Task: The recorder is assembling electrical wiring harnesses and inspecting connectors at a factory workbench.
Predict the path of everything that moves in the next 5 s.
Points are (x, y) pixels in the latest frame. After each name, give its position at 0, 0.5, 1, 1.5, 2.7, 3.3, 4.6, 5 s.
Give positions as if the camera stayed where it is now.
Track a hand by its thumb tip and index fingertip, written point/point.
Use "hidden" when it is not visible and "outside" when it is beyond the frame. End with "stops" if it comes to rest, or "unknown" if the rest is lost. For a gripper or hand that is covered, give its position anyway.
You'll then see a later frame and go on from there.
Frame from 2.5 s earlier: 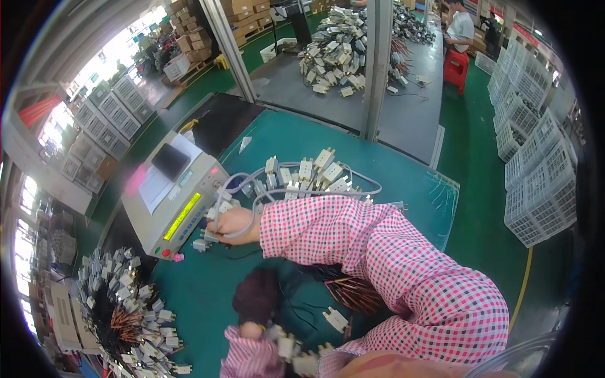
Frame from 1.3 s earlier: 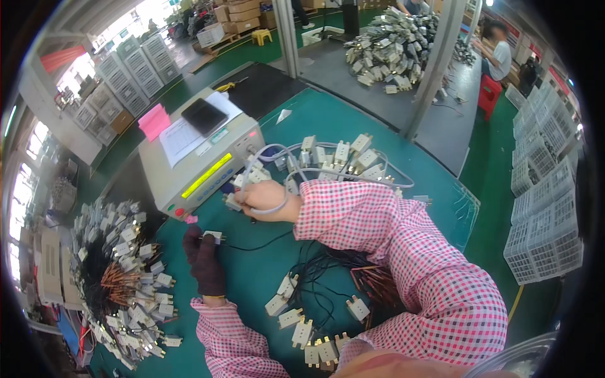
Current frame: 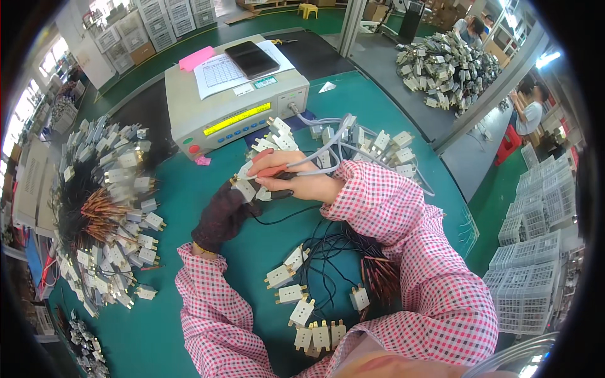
red and black test clip probes: (268, 178) (265, 174) (265, 174) (291, 133) (276, 165) (271, 169) (293, 142) (286, 149)
white connector with black wire: (243, 189) (245, 189) (242, 188) (229, 273) stops
white connector with black wire: hidden hidden hidden (255, 161) (252, 180) (252, 183) (295, 288) (295, 288)
left hand: (241, 197)/(252, 179) (235, 189)/(250, 174) (218, 184)/(241, 173) (250, 179)/(242, 165) (235, 179)/(252, 184) (236, 179)/(255, 180) (244, 177)/(253, 171) (252, 181)/(256, 167)
right hand: (262, 186)/(252, 176) (257, 180)/(249, 172) (262, 168)/(254, 164) (283, 126)/(278, 123) (268, 171)/(260, 163) (264, 176)/(257, 168) (282, 135)/(279, 130) (276, 147)/(273, 140)

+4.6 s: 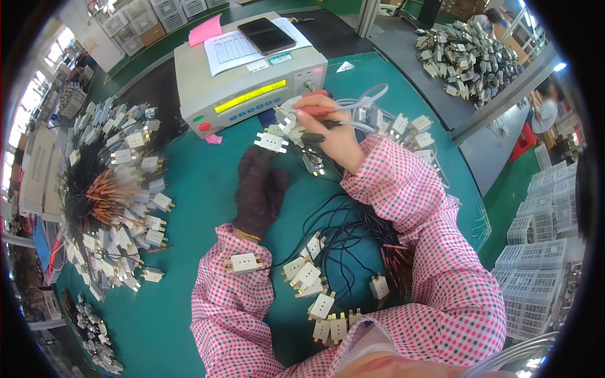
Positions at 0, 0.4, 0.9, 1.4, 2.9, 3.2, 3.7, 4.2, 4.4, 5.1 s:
red and black test clip probes: (310, 121) (302, 128) (300, 135) (295, 142) (297, 141) (302, 133) (310, 120) (303, 130) (301, 136) (301, 139)
white connector with black wire: (271, 142) (268, 146) (266, 153) (268, 155) (265, 157) (263, 165) (267, 246) stops
white connector with black wire: hidden hidden hidden hidden hidden hidden (273, 141) (274, 139) (273, 140) (278, 158)
left hand: (257, 157)/(267, 150) (265, 161)/(270, 146) (249, 157)/(275, 164) (252, 155)/(272, 148) (252, 157)/(283, 140) (234, 151)/(274, 147) (277, 166)/(283, 156) (274, 172)/(284, 151) (273, 172)/(285, 150) (275, 168)/(287, 160)
right hand: (299, 114)/(296, 108) (292, 126)/(289, 119) (291, 136)/(284, 131) (286, 145)/(278, 136) (288, 141)/(282, 137) (293, 129)/(285, 123) (304, 110)/(297, 108) (291, 123)/(284, 124) (288, 130)/(280, 132) (292, 136)/(283, 135)

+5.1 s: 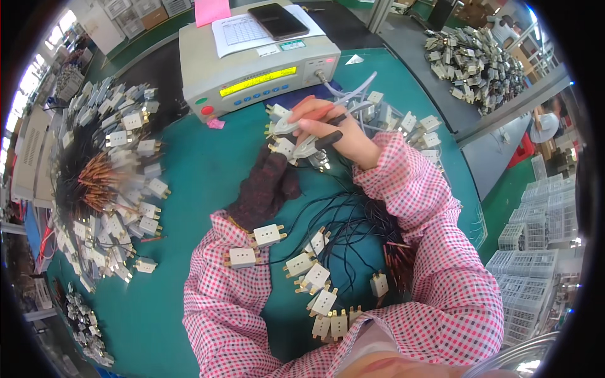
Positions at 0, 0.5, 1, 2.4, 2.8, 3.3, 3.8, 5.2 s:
red and black test clip probes: (311, 129) (308, 135) (306, 135) (323, 102) (312, 119) (300, 120) (302, 123) (304, 137)
white connector with black wire: (284, 147) (280, 154) (281, 153) (282, 225) stops
white connector with black wire: hidden hidden hidden (278, 129) (277, 126) (277, 122) (268, 126) (271, 150)
left hand: (281, 157)/(293, 150) (258, 147)/(285, 152) (266, 153)/(282, 152) (282, 153)/(291, 145) (259, 147)/(276, 141) (266, 146)/(277, 134) (260, 143)/(273, 144) (260, 151)/(278, 142)
right hand: (302, 125)/(292, 123) (298, 139)/(289, 133) (296, 139)/(288, 132) (318, 90)/(312, 89) (301, 119)/(296, 115) (292, 131)/(286, 118) (293, 124)/(290, 119) (295, 138)/(286, 129)

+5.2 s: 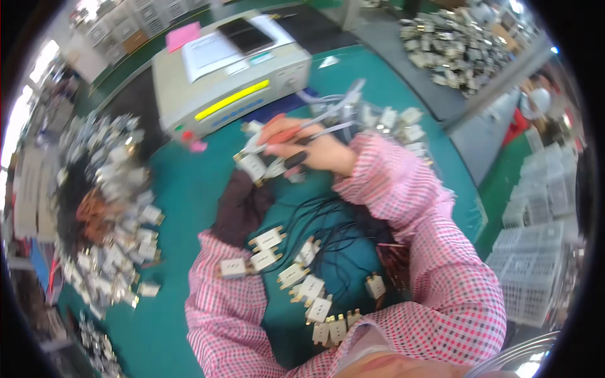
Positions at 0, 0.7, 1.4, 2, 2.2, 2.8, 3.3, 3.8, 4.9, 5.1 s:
red and black test clip probes: (281, 150) (285, 133) (288, 132) (303, 113) (310, 96) (276, 152) stops
white connector with black wire: (251, 167) (239, 202) (250, 252) stops
white connector with black wire: hidden hidden (254, 138) (235, 162) (237, 166) (243, 170) (245, 170) stops
left hand: (240, 170)/(258, 158) (220, 174)/(243, 163) (265, 173)/(282, 157) (221, 166)/(245, 152) (220, 167)/(253, 157) (227, 165)/(256, 153) (226, 165)/(263, 154) (223, 165)/(256, 158) (227, 167)/(260, 158) (227, 163)/(260, 154)
right hand: (272, 153)/(262, 146) (284, 119)/(269, 125) (273, 135)/(273, 134) (302, 98)/(292, 104) (301, 97)/(296, 94) (283, 154)/(259, 147) (273, 158)/(257, 147) (273, 155)/(257, 147) (280, 152)/(258, 148) (281, 157)/(258, 153)

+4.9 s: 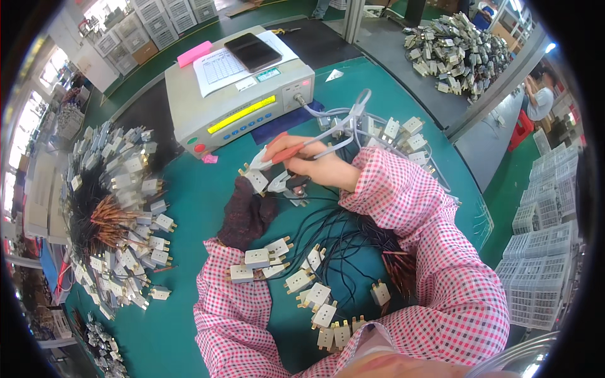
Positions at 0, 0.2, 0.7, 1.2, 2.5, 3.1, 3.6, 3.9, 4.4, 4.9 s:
red and black test clip probes: (283, 166) (281, 168) (284, 162) (284, 167) (304, 132) (279, 161) (284, 162) (283, 161) (289, 158) (289, 168)
white connector with black wire: (255, 180) (256, 179) (254, 177) (259, 179) (277, 281) stops
white connector with black wire: (297, 197) (297, 197) (297, 197) (297, 197) (297, 197) (298, 193) (272, 186) (258, 177) (259, 175) (246, 178)
left hand: (237, 178)/(269, 171) (237, 174)/(269, 167) (244, 175)/(266, 167) (251, 175)/(277, 161) (291, 202)/(275, 176) (302, 204)/(289, 185) (270, 191)/(261, 169) (246, 184)/(244, 169) (249, 184)/(254, 165) (233, 187)/(250, 168)
right hand: (287, 165)/(266, 161) (288, 169)/(267, 165) (287, 161)/(271, 156) (286, 166)/(268, 161) (308, 130)/(291, 124) (285, 158)/(273, 163) (286, 162)/(279, 169) (287, 159)/(277, 163) (287, 157)/(279, 159) (288, 167)/(279, 172)

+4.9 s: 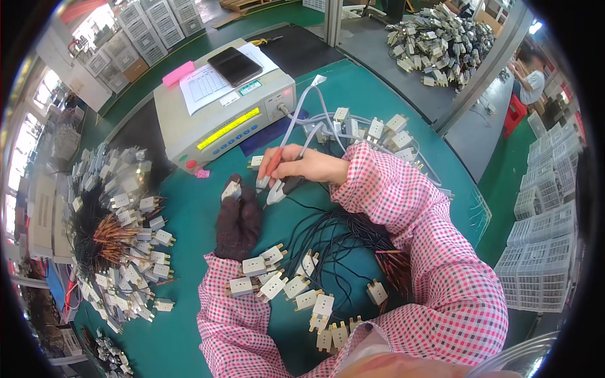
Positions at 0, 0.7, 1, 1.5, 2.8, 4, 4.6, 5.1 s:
red and black test clip probes: (276, 178) (278, 161) (271, 175) (269, 181) (272, 180) (321, 223) (306, 230) (307, 231)
white connector with black wire: (232, 191) (235, 195) (237, 199) (240, 203) (241, 202) hidden hidden hidden
left hand: (224, 199)/(240, 180) (225, 195)/(244, 179) (235, 194)/(251, 179) (241, 196)/(256, 179) (240, 194)/(261, 178) (279, 256)/(261, 247) (269, 247)/(281, 228) (280, 253)/(288, 228)
right hand: (274, 177)/(266, 182) (283, 159)/(269, 157) (276, 172)/(262, 174) (274, 181)/(261, 179) (275, 181)/(258, 176) (320, 240)/(318, 227) (311, 226)/(292, 223) (312, 228)/(295, 230)

